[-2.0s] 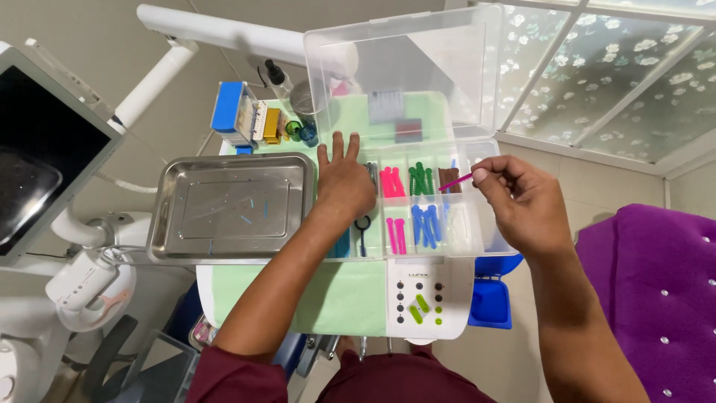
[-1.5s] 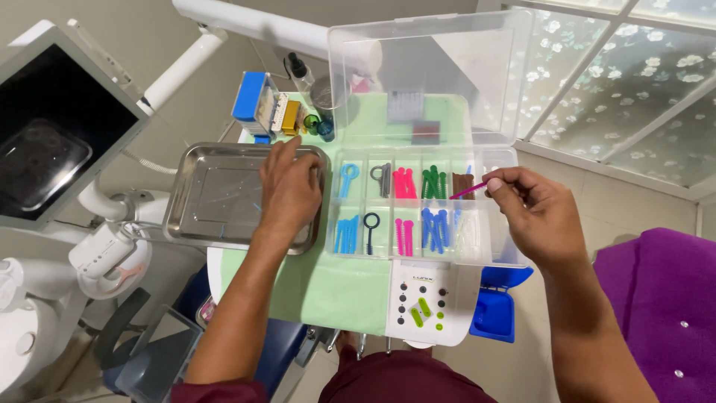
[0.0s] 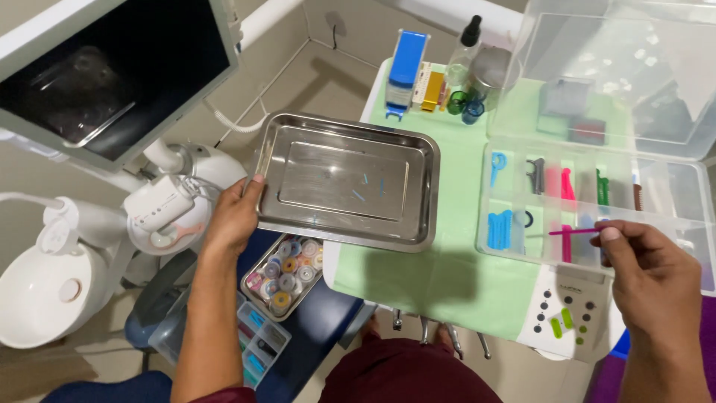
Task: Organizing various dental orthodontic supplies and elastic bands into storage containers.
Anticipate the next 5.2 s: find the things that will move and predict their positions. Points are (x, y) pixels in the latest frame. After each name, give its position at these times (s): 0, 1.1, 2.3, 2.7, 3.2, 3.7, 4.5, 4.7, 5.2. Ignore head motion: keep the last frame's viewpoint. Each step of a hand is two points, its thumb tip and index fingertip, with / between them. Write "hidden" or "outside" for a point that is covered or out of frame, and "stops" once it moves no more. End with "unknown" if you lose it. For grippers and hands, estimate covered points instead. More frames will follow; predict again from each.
shallow steel tray lid: (347, 181) (243, 374) (303, 317) (292, 315) (278, 311) (276, 305) stops
single magenta ligature stick: (574, 232) (435, 233) hidden (254, 289) (302, 288) (316, 263) (313, 227) (315, 220) hidden
steel tray of elastic spools: (284, 274) (284, 274) (284, 274) (284, 274) (284, 274) (284, 274) (284, 274) (284, 274) (294, 259)
left hand: (258, 177)/(271, 183) outside (331, 347)/(338, 348) (327, 340)/(333, 343) (324, 330)/(330, 335) (327, 345)/(331, 348) (305, 346)/(307, 345) (292, 312)/(288, 308) (293, 299)/(280, 292)
right hand: (604, 235)/(600, 229) (453, 219)/(451, 220) unknown

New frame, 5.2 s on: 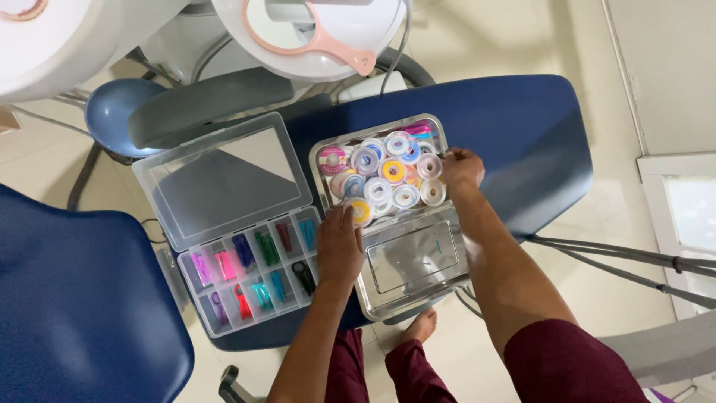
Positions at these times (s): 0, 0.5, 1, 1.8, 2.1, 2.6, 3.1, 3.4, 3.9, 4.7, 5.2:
steel tray of elastic spools: (381, 172) (392, 165) (426, 157) outside outside outside outside outside outside outside outside
bunch of magenta ligature sticks: (417, 130) (417, 130) (417, 130) (417, 130) (417, 130) (623, 366) (650, 401) (688, 399) outside outside outside
left hand: (361, 229)/(350, 207) (359, 231)/(350, 209) (337, 224)/(304, 208) outside/(378, 400) outside outside outside outside outside outside outside
right hand: (449, 153)/(451, 152) (448, 156)/(450, 155) (465, 169)/(470, 166) outside outside outside outside outside outside outside outside

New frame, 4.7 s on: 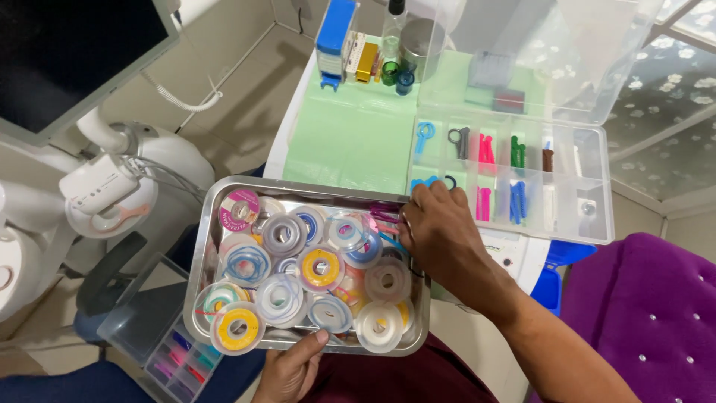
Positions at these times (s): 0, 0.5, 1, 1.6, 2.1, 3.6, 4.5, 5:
steel tray of elastic spools: (309, 265) (335, 256) (333, 252) (362, 254) (342, 258) (309, 181) (310, 280) (304, 246)
bunch of magenta ligature sticks: (386, 213) (456, 195) (523, 194) (450, 215) (399, 125) stops
left hand: (322, 336)/(312, 297) (339, 329)/(329, 290) (346, 309)/(344, 293) (364, 323)/(354, 282) (348, 327)/(338, 288) (325, 256)/(323, 226) (301, 383)/(295, 342) unknown
right hand: (401, 226)/(407, 219) (477, 216)/(481, 220) (549, 210)/(546, 223) (483, 222)/(485, 220) (474, 206)/(472, 195) (393, 164)/(387, 150) (453, 313)/(458, 280) (512, 300)/(516, 268)

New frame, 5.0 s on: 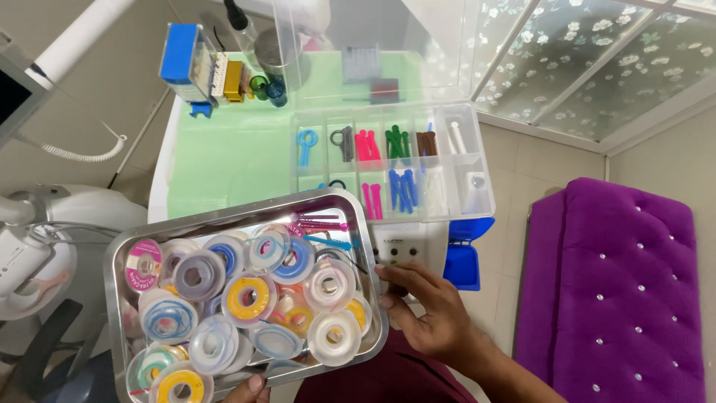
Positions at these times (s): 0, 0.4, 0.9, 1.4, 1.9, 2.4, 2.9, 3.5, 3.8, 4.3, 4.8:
steel tray of elastic spools: (196, 286) (183, 257) (165, 219) (153, 245) (170, 257) (177, 233) (182, 209) (198, 185) (197, 178) stops
dark ring-handled ligature stick: (338, 185) (338, 185) (338, 185) (338, 185) (338, 185) (338, 185) (336, 204) (328, 204) (330, 204) (338, 201) (323, 201)
right hand: (386, 300)/(379, 268) (455, 222)/(450, 207) (509, 180)/(509, 173) (449, 143)/(446, 134) (349, 175)/(349, 169) (341, 182)/(346, 186) (339, 186)/(338, 188) (332, 186)/(333, 187) (338, 189)/(336, 185) (342, 176)/(341, 172) (332, 183)/(323, 177)

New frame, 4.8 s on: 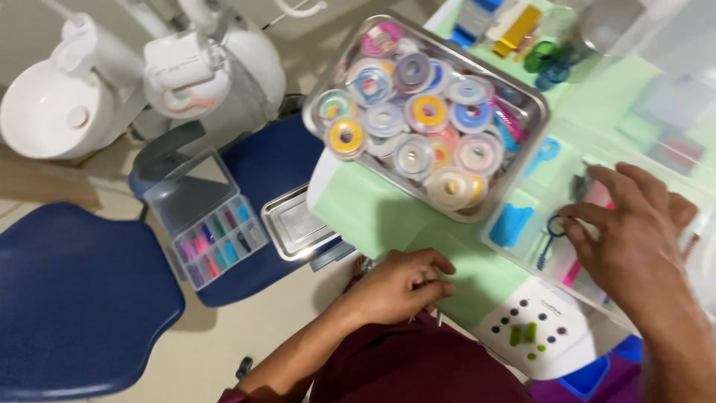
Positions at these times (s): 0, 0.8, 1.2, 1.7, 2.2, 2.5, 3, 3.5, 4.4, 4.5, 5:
dark ring-handled ligature stick: (550, 240) (641, 265) (641, 272) (577, 283) (577, 338) (623, 347) outside (596, 260) (564, 244) stops
clear spool with yellow label: (346, 137) (346, 137) (346, 137) (346, 137) (346, 137) (346, 137) (346, 137) (346, 137) (363, 146) stops
left hand: (450, 291)/(448, 274) (562, 287)/(569, 266) (584, 273)/(598, 246) (535, 282)/(540, 243) (533, 339)/(540, 298) (510, 295)/(515, 271) (500, 280)/(502, 260) (446, 237)/(443, 220) (388, 158)/(373, 124) (391, 164)/(369, 117) (382, 168)/(353, 102)
right hand: (569, 227)/(565, 214) (651, 253)/(664, 250) (673, 270)/(685, 266) (612, 301)/(602, 289) (610, 341)/(600, 330) (667, 366)/(655, 346) outside (618, 239)/(612, 236) (604, 255)/(605, 249) (606, 260)/(606, 255) (614, 272)/(615, 264)

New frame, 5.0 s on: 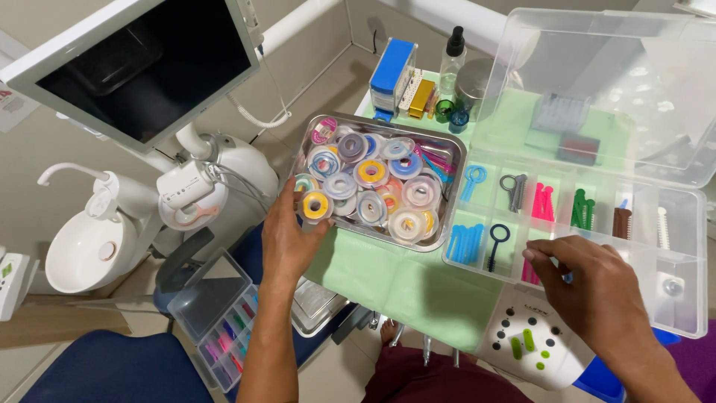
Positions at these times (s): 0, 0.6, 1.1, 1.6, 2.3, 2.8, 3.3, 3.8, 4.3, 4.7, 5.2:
clear spool with yellow label: (315, 206) (389, 217) (472, 296) (498, 301) (669, 285) (664, 282) (650, 286) (656, 295) (656, 279) stops
clear spool with pink label: (340, 186) (340, 186) (340, 186) (340, 186) (340, 186) (340, 186) (337, 200) (334, 195) (378, 199) (556, 296) (702, 314)
left hand: (331, 222)/(293, 178) (353, 215)/(391, 209) (421, 283)/(462, 286) (443, 295)/(468, 290) (411, 259)/(420, 236) (331, 205)/(327, 193) (339, 209)/(323, 184) (348, 209)/(322, 170) (351, 209)/(366, 174) (537, 321)/(544, 278) (491, 285)/(495, 244)
right hand: (532, 258)/(533, 252) (490, 265)/(487, 255) (483, 303)/(477, 294) (512, 310)/(500, 302) (685, 279)/(696, 283) (685, 276)/(696, 278) (680, 281)/(696, 280) (685, 308)/(684, 315) (643, 293)/(655, 289) (543, 330)/(563, 314) (709, 324)/outside

